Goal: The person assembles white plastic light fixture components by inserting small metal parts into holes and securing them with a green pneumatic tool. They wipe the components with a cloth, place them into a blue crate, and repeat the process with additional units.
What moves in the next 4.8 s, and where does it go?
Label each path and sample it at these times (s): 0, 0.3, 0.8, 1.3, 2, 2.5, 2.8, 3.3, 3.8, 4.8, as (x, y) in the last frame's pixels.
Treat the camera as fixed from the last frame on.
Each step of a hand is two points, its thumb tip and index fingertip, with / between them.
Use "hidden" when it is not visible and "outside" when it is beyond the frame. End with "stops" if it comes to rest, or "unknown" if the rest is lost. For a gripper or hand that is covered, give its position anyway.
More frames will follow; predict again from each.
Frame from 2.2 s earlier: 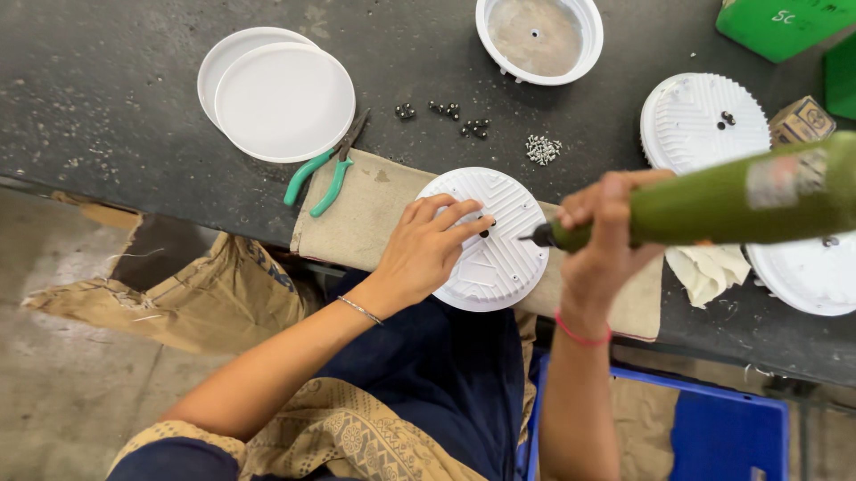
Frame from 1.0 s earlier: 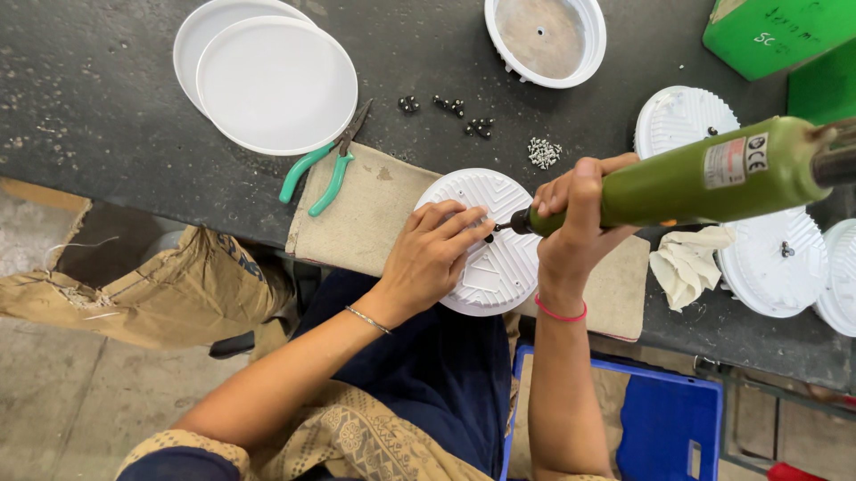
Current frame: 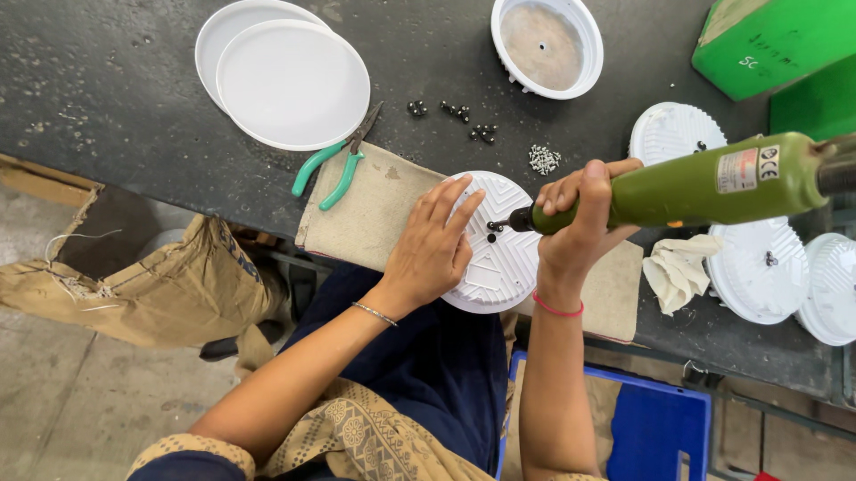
green pneumatic screwdriver: (689, 188) (674, 191) (694, 165) (680, 31) stops
white ribbed light housing: (483, 242) (482, 239) (483, 244) (475, 245) (440, 218) (450, 215) (490, 232) stops
white round diffuser cover: (293, 86) (293, 86) (293, 86) (293, 86) (293, 86) (293, 86) (293, 86) (290, 82) (268, 76) (596, 342)
cream wiping cloth: (678, 270) (678, 270) (678, 270) (678, 270) (678, 270) (678, 270) (678, 270) (678, 270) (682, 267) (617, 338)
left hand: (462, 239)/(480, 189) (463, 240)/(477, 184) (437, 259)/(430, 225) (435, 289)/(442, 276) (385, 277)/(412, 262) (387, 244)/(353, 180) (432, 226)/(416, 158) (275, 152)/(289, 123) (227, 121)/(160, 63) (568, 278)/(578, 259)
right hand: (594, 165)/(594, 180) (579, 168)/(583, 183) (625, 181)/(608, 169) (563, 220)/(549, 217) (547, 208)/(535, 209) (517, 216)/(516, 206) (546, 268)/(547, 257) (562, 285)/(560, 275) (666, 280)/(680, 274) (598, 362)/(618, 332)

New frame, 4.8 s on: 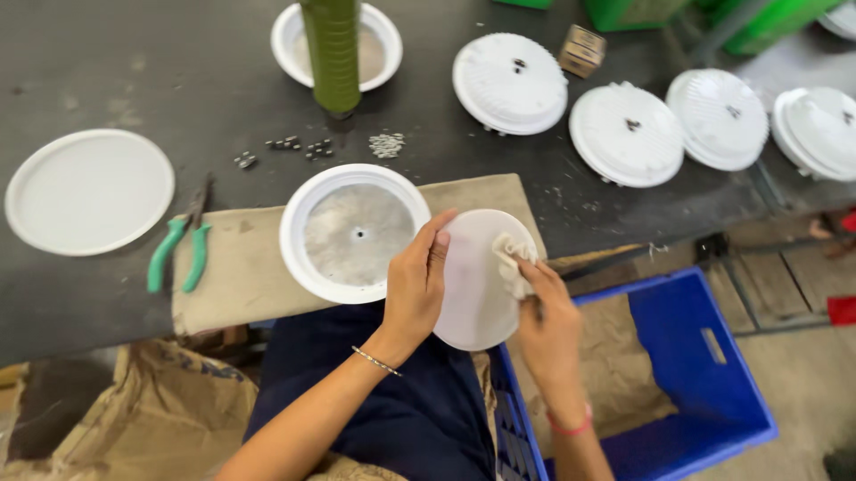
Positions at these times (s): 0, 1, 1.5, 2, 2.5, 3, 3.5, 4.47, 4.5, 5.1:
white round diffuser cover: (481, 279) (533, 293) (571, 249) (560, 295) (616, 262) (541, 284) (530, 251) (526, 238) (529, 241) (470, 251)
cream wiping cloth: (514, 265) (500, 283) (528, 321) (582, 254) (499, 344) (617, 298) (522, 286) (529, 276) (549, 268) (553, 173)
left hand: (444, 235)/(451, 214) (506, 232)/(516, 224) (544, 228)/(552, 203) (557, 262)/(570, 237) (573, 270)/(589, 242) (477, 250)/(499, 241) (471, 249)/(481, 248) (476, 250)/(474, 253) (476, 251)/(474, 254) (396, 248)/(408, 253)
right hand: (532, 294)/(533, 258) (513, 306)/(495, 292) (541, 344)/(524, 307) (607, 278)/(614, 243) (516, 308)/(499, 292) (609, 313)/(624, 294) (488, 328)/(503, 287) (528, 315)/(526, 294) (542, 306)/(541, 285) (550, 184)/(575, 154)

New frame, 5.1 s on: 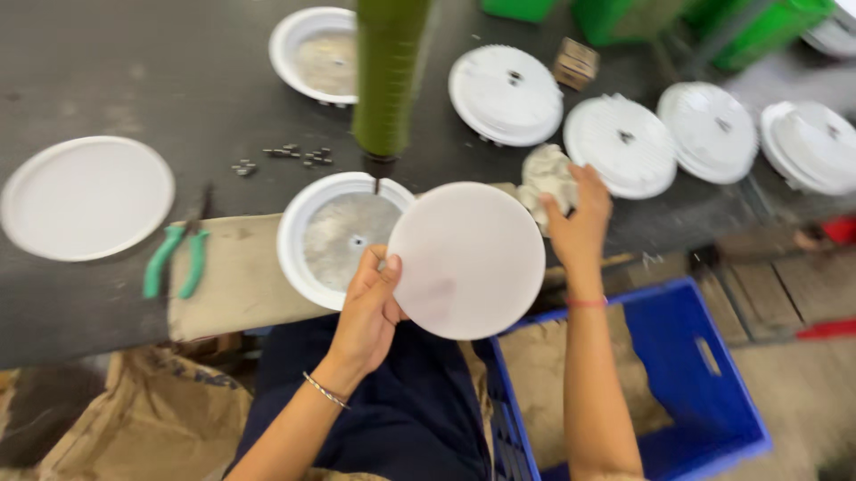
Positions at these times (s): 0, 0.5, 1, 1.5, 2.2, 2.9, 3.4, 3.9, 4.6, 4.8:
white round diffuser cover: (465, 261) (493, 261) (533, 292) (403, 329) (379, 316) (454, 234) (475, 236) (461, 267) (408, 313) (402, 311)
left hand: (392, 257)/(405, 262) (375, 292)/(389, 266) (423, 349)/(428, 294) (365, 334)/(370, 306) (297, 327)/(296, 306) (281, 311)/(314, 288) (329, 316)/(350, 295) (395, 336)/(389, 303) (324, 342)/(320, 308) (318, 334)/(308, 312)
right hand: (545, 194)/(569, 165) (544, 260)/(536, 233) (591, 291)/(592, 270) (445, 328)/(439, 276) (440, 347)/(437, 315) (481, 296)/(469, 280) (490, 301)/(473, 292) (459, 316)/(450, 290) (475, 308)/(472, 296) (464, 312)/(463, 292)

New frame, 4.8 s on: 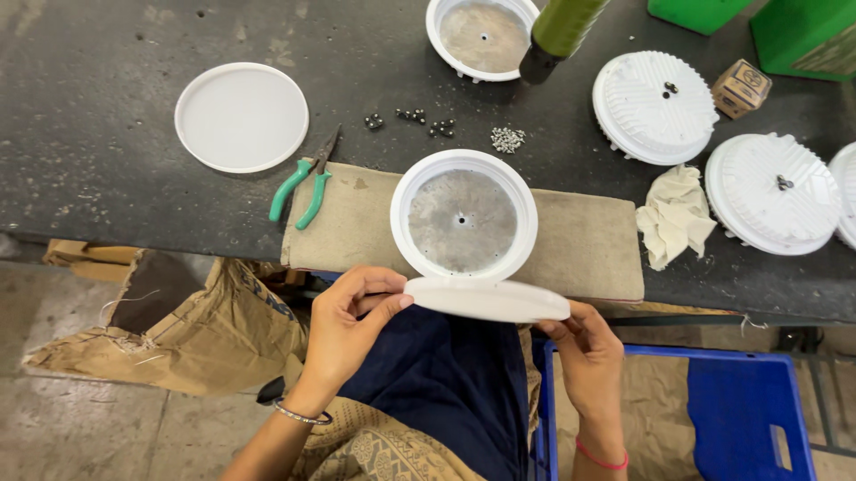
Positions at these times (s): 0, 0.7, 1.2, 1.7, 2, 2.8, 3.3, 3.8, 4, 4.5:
white ribbed light housing: (463, 218) (463, 218) (463, 218) (466, 219) (465, 221) (449, 258) (430, 287) stops
white round diffuser cover: (487, 299) (467, 217) (469, 219) (467, 219) (466, 220) (450, 281) hidden hidden hidden hidden
left hand: (407, 298)/(402, 275) (410, 208)/(406, 189) (415, 214)/(407, 186) (409, 195)/(397, 166) (440, 169)/(417, 165) (422, 280)/(441, 252) (426, 326)/(436, 307) (423, 329)/(433, 309) (425, 332)/(433, 309) (432, 333)/(433, 309)
right hand: (545, 319)/(549, 299) (531, 242)/(533, 227) (528, 247)/(532, 228) (552, 254)/(552, 238) (529, 278)/(520, 260) (473, 285)/(478, 245) (463, 327)/(462, 299) (457, 328)/(457, 298) stops

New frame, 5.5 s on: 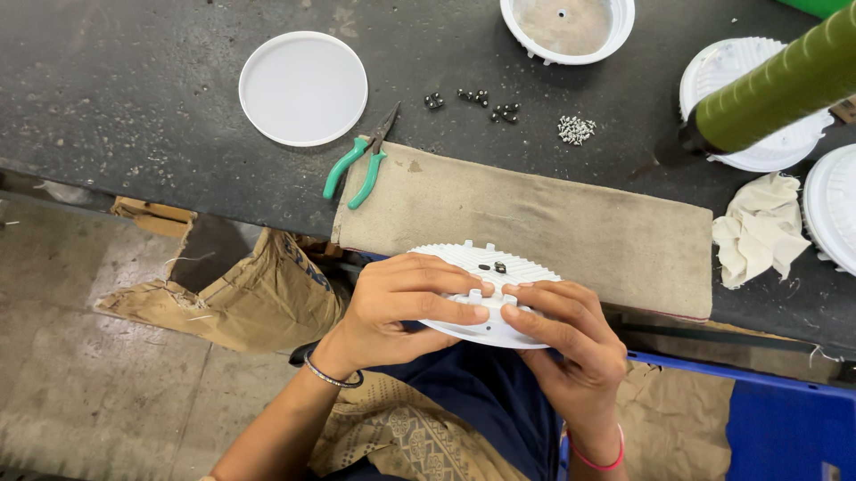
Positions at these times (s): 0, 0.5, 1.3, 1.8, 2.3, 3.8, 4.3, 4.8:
white ribbed light housing: (484, 293) (485, 293) (485, 293) (485, 291) (485, 287) (551, 250) (552, 270) (547, 272)
left hand: (464, 336)/(478, 315) (456, 328)/(481, 315) (433, 320)/(480, 313) (433, 321)/(484, 318) (468, 324)/(486, 308) (512, 263)/(530, 241) (532, 294)/(549, 277) (526, 289)/(545, 276)
right hand: (501, 336)/(510, 305) (501, 335)/(511, 307) (501, 336)/(511, 306) (503, 335)/(511, 303) (507, 326)/(513, 296) (626, 215)/(632, 198) (592, 133)/(595, 131) (614, 135)/(616, 131)

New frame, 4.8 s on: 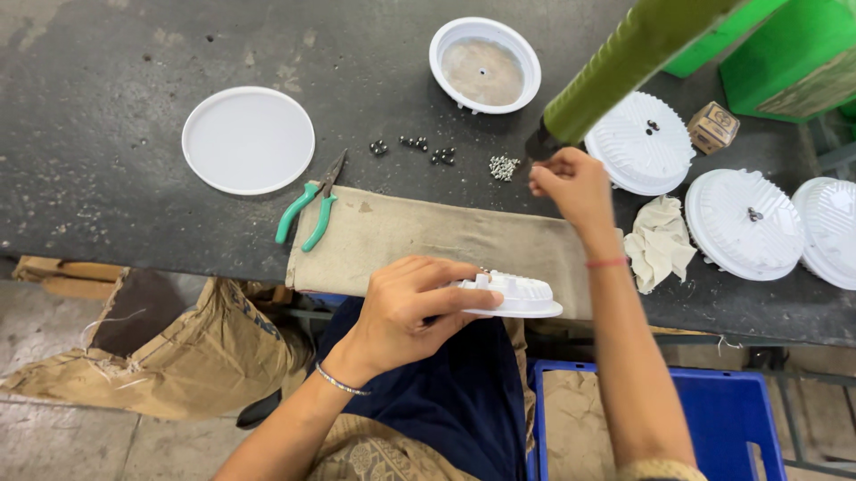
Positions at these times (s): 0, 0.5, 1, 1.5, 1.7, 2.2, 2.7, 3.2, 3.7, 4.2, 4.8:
green pneumatic screwdriver: (629, 56) (629, 56) (629, 56) (629, 56) (629, 56) (651, 32) (768, 208) (755, 200) (754, 214) (778, 119) (622, 60)
white ribbed light housing: (492, 294) (480, 296) (477, 294) (475, 293) (475, 290) (485, 278) (485, 278) (485, 279) (488, 273) (483, 264) (449, 231)
small silver screw: (532, 182) (496, 302) (495, 303) (493, 294) (492, 291) (491, 282) (495, 281) (494, 282) hidden hidden hidden
left hand: (476, 312)/(491, 298) (473, 314)/(470, 269) (475, 312)/(468, 267) (473, 310)/(467, 264) (471, 304)/(465, 260) (476, 292)/(464, 247) (473, 295)/(490, 272) (475, 295)/(492, 271) (483, 288)/(491, 248) (474, 278)/(478, 231) (378, 234)/(362, 199)
right hand: (536, 172)/(537, 168) (510, 312)/(497, 297) (515, 311)/(498, 295) (519, 313)/(501, 295) (527, 299)/(509, 279) (579, 53)/(597, 60) (704, 205)/(652, 256) (674, 202)/(634, 249) (623, 206)/(617, 254) (655, 135)/(643, 183) (466, 279)/(484, 245)

